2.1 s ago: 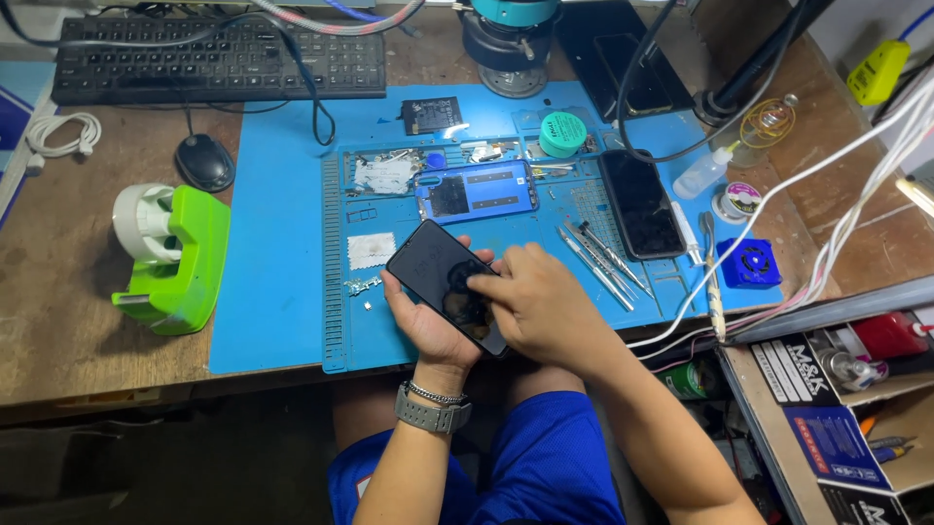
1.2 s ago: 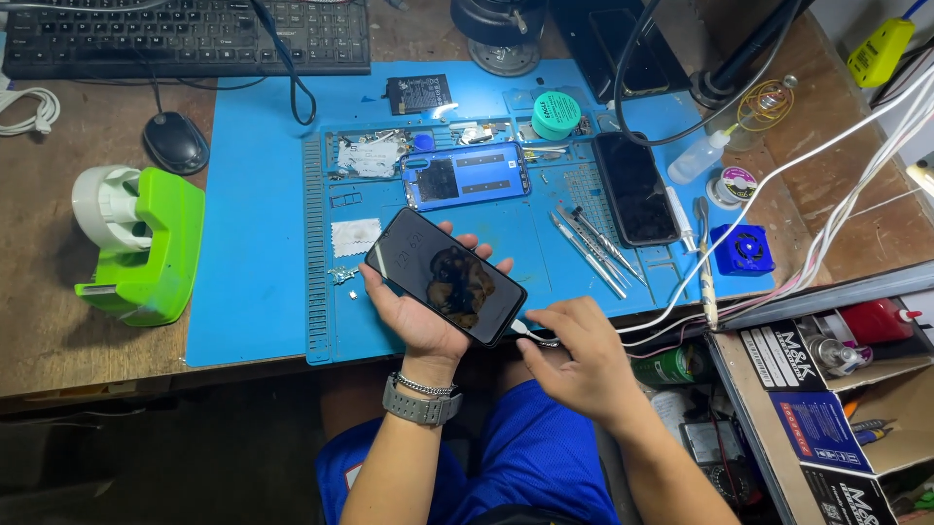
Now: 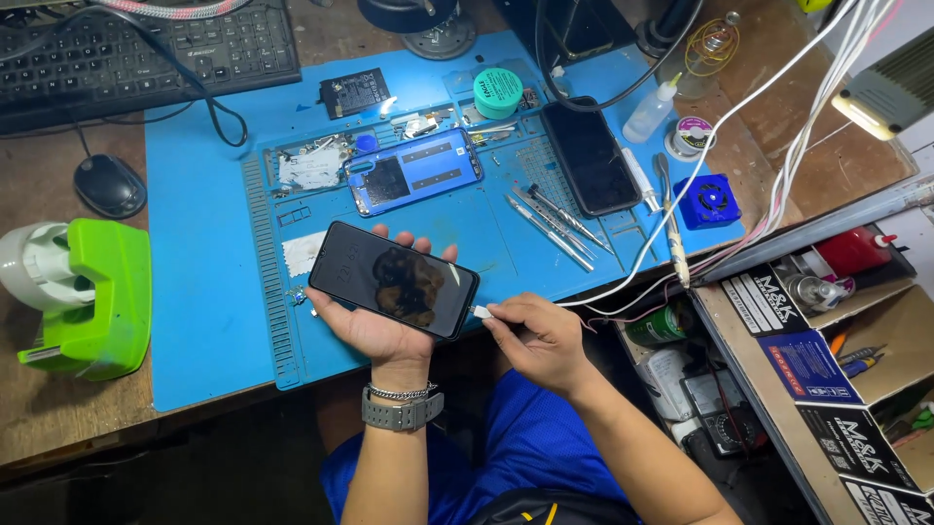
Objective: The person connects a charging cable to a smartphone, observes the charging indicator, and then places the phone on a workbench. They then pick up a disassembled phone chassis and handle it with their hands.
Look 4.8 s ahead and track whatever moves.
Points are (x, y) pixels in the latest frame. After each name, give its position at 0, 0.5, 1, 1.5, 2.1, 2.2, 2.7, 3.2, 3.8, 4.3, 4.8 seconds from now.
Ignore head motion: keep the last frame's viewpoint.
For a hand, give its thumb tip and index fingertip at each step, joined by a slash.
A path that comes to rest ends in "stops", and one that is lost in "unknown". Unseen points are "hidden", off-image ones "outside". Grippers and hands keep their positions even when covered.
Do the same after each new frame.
right hand: (487, 320)/(488, 312) (483, 317)/(486, 316) (478, 319)/(478, 316) (478, 324)/(481, 317) (476, 318)/(478, 315) (475, 318)/(475, 313) (482, 324)/(477, 317) (478, 324)/(478, 311) (471, 321)/(476, 309) (484, 320)/(475, 297) (435, 285)/(374, 291)

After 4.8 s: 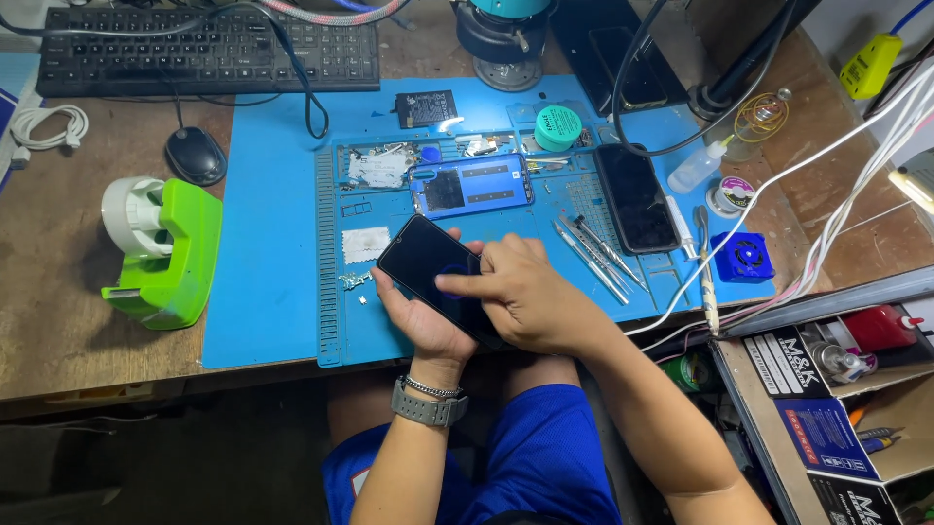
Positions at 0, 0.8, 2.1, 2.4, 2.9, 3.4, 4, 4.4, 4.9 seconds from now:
black smartphone with open back: (445, 280) (455, 281) (450, 281) (449, 280) (452, 281) (456, 280) (467, 273) (458, 273) (448, 282)
white charging cable: (712, 255) (712, 255) (710, 255) (712, 256) (715, 251) (730, 274) (855, 344) (739, 314) hidden
left hand: (374, 270)/(446, 229) (375, 272)/(457, 229) (370, 274)/(448, 230) (369, 273)/(448, 228) (373, 272)/(451, 229) (381, 274)/(459, 233) (402, 268)/(470, 230) (387, 264)/(463, 229) (371, 279)/(449, 237)
right hand: (491, 287)/(433, 284) (541, 265)/(503, 270) (517, 340)/(527, 320) (510, 331)/(518, 324) (519, 329)/(521, 326) (601, 433)/(602, 420) (694, 513)/(674, 487) (631, 405)/(639, 391) (486, 356)/(521, 287)

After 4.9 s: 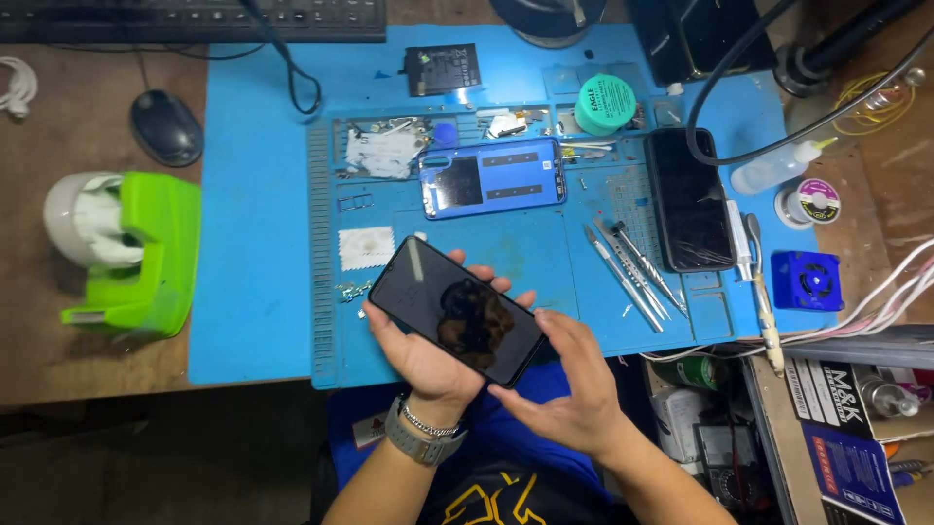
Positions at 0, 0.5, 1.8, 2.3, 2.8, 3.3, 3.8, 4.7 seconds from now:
black smartphone with open back: (457, 311) (521, 294) (495, 289) (491, 254) (498, 297) (492, 303) (492, 303) (498, 309)
left hand: (367, 304)/(460, 256) (424, 313)/(433, 261) (420, 304)/(419, 290) (414, 290)/(413, 214) (429, 346)/(425, 263) (425, 346)/(422, 273) (319, 383)/(296, 293) (324, 381)/(303, 297)
right hand: (495, 388)/(542, 319) (590, 348)/(596, 260) (576, 275)/(559, 248) (550, 284)/(559, 204) (562, 328)/(559, 249) (562, 335)/(547, 259) (571, 329)/(554, 254) (523, 224)/(512, 140)

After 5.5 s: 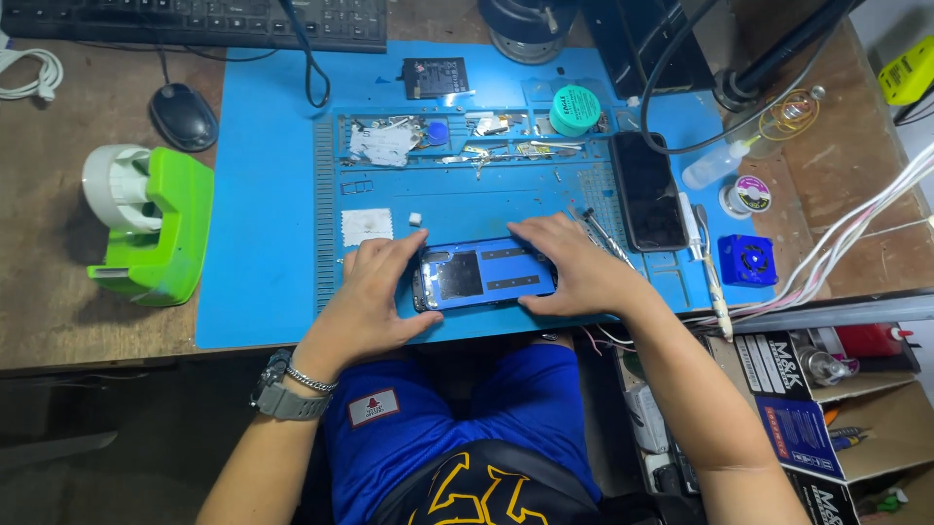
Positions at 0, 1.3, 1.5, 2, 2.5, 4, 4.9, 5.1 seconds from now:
small white sponge cube: (414, 219) (419, 223) (446, 212) (605, 233) (550, 246) (510, 269) stops
clear squeeze bottle with yellow tip: (711, 166) (711, 166) (711, 166) (711, 166) (711, 166) (588, 249) (571, 243) (572, 243)
left hand: (434, 323)/(427, 233) (438, 323)/(413, 275) stops
right hand: (524, 304)/(508, 228) (422, 230)/(421, 217) (446, 220)/(445, 208) (610, 236)/(599, 234) (552, 248)/(552, 235) (605, 255)/(580, 230) (590, 244)/(563, 224) (589, 243)/(564, 224)

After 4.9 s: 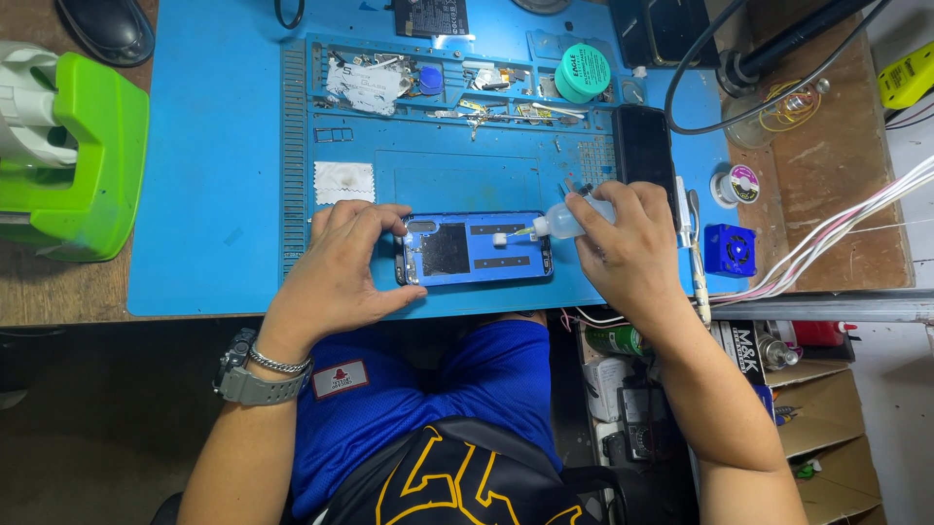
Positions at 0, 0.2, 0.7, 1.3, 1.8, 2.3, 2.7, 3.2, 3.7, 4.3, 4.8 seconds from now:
small white sponge cube: (499, 239) (499, 239) (499, 239) (499, 239) (499, 239) (499, 239) (495, 242) hidden hidden (489, 267) (523, 264)
clear squeeze bottle with yellow tip: (572, 219) (573, 219) (572, 218) (593, 223) (712, 145) (705, 148) stops
right hand: (591, 221)/(568, 197) (590, 219)/(569, 197) (590, 217)/(566, 200) (600, 232)/(588, 200) (690, 158)/(729, 144) (557, 239)/(541, 233) (504, 245)/(496, 241) (504, 252)/(498, 247) (477, 251)/(473, 248) (496, 267)/(490, 262) (528, 263)/(521, 261)

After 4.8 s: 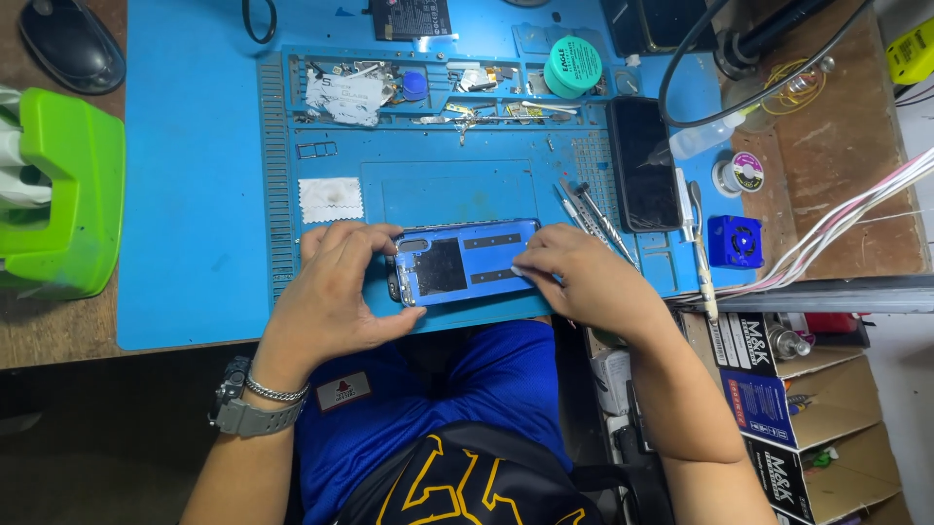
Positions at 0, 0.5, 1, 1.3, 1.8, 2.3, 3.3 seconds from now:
blue phone back cover: (466, 262) (476, 275) stops
small white sponge cube: (518, 270) (518, 244) (519, 255) hidden hidden hidden hidden
left hand: (418, 314)/(393, 258) (422, 312)/(409, 279) (400, 284)/(426, 280) (399, 285)/(430, 270) (406, 282)/(433, 268) stops
right hand: (523, 271)/(515, 269) (524, 240)/(527, 240) (525, 254)/(528, 254) (517, 247)/(519, 249) (516, 243)/(519, 245) (528, 250)/(527, 252) (496, 245)/(492, 247)

